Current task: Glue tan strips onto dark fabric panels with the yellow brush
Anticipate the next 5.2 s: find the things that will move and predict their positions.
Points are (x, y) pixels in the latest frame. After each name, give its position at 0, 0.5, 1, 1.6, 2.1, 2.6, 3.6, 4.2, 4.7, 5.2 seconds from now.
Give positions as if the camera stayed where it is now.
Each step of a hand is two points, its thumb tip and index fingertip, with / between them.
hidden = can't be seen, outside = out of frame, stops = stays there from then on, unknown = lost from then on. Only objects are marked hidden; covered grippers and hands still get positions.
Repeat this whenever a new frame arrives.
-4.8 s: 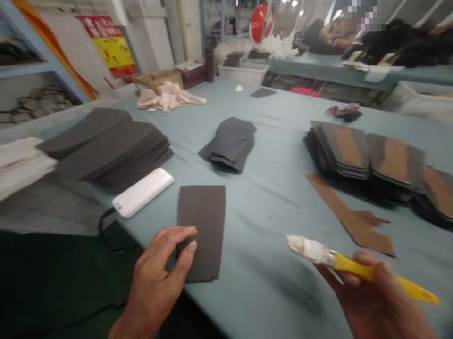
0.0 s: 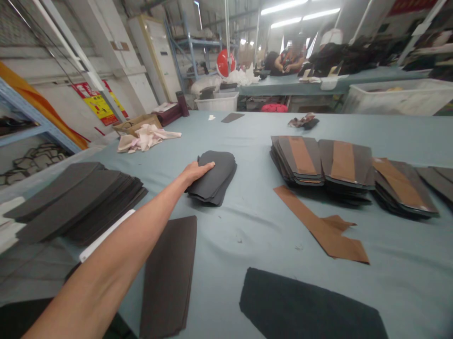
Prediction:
yellow glue brush: hidden hidden outside outside outside outside (214, 322) (207, 312) (211, 286) (209, 301)
dark green fabric panel: (308, 309) (308, 309) (308, 309) (308, 309) outside outside stops
stack of dark green fabric panels: (214, 176) (231, 184) (235, 186) (229, 188) stops
left hand: (207, 164)/(204, 165) (224, 173)/(216, 171) (232, 174)/(217, 172) (269, 331)/(268, 293) outside outside (162, 295)/(174, 284) stops

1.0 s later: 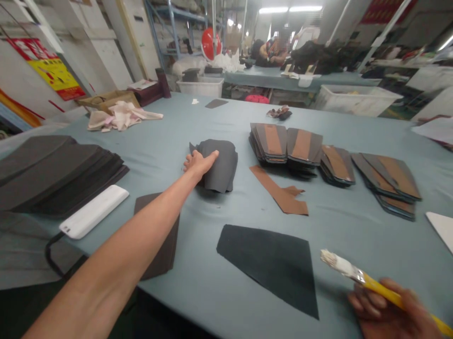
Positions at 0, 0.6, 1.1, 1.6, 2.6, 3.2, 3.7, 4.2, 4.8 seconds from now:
yellow glue brush: (379, 287) (370, 279) (304, 258) (268, 256) (196, 253) (191, 246) (194, 231) (192, 239) (189, 210)
dark green fabric panel: (273, 264) (273, 264) (262, 267) (233, 269) stops
left hand: (214, 154)/(200, 153) (235, 247)/(236, 229) (283, 336)/(269, 277) (196, 284)/(203, 266) (151, 249)/(162, 241) stops
right hand: (399, 284)/(378, 285) (379, 275)/(375, 285) (313, 251)/(309, 255) unknown

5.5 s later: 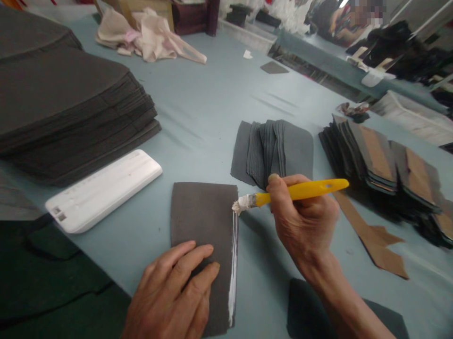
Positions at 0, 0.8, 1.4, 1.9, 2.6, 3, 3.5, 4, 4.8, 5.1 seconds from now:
yellow glue brush: (290, 193) (309, 192) (226, 242) (212, 218) (217, 161) (333, 265) (253, 294) (241, 311) outside outside
left hand: (196, 284)/(218, 269) (200, 287)/(220, 273) (226, 304)/(226, 266) (224, 300)/(223, 269) (224, 304)/(224, 269) (216, 264)/(225, 257) (218, 188)/(220, 206) (219, 187)/(221, 203) (219, 204)/(221, 215) (213, 226)/(225, 228)
right hand: (271, 174)/(270, 194) (280, 163)/(273, 185) (197, 224)/(211, 240) (184, 205)/(195, 218) (193, 143)/(203, 162) (339, 230)/(306, 240) (222, 269)/(220, 273) (208, 287)/(211, 296) outside outside

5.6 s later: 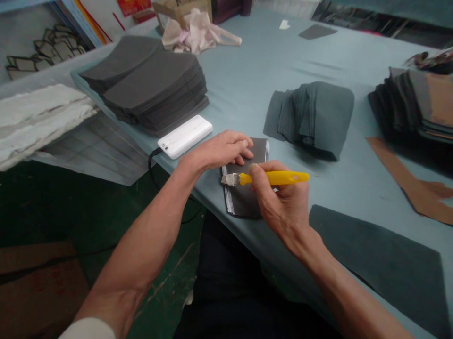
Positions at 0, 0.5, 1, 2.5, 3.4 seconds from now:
yellow glue brush: (265, 178) (288, 179) (432, 254) (429, 280) outside
gray-brown fabric panel: (245, 177) (245, 177) (245, 177) (256, 169) (249, 132)
left hand: (246, 146)/(254, 149) (248, 149)/(256, 151) (249, 218)/(254, 182) (257, 206)/(256, 199) (233, 159)/(239, 147)
right hand: (253, 168)/(250, 180) (280, 162)/(273, 180) (418, 223)/(394, 237) (416, 249)/(391, 259) outside

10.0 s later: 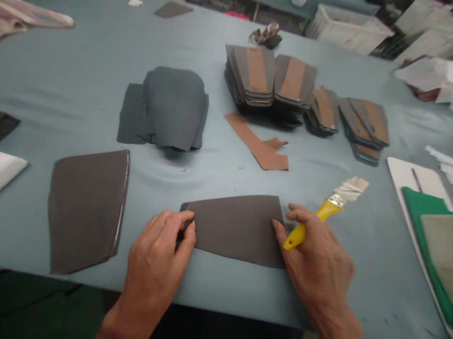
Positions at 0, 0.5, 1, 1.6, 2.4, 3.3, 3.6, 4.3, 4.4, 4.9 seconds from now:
yellow glue brush: (324, 213) (282, 213) (285, 214) (285, 213) (285, 215) (266, 220) (298, 231) (279, 218) (289, 222) (344, 233)
left hand: (189, 224)/(193, 220) (197, 225)/(202, 217) (252, 234)/(252, 204) (199, 239)/(202, 205) (227, 231)/(229, 202) (221, 231)/(229, 204) stops
right hand: (278, 220)/(286, 218) (280, 225)/(264, 226) (283, 227)/(266, 229) (277, 225)/(266, 228) (269, 226)/(263, 227) (239, 239)/(244, 225) (264, 246)/(272, 232) (234, 248)/(255, 224) (240, 250)/(262, 227) (284, 244)/(305, 227)

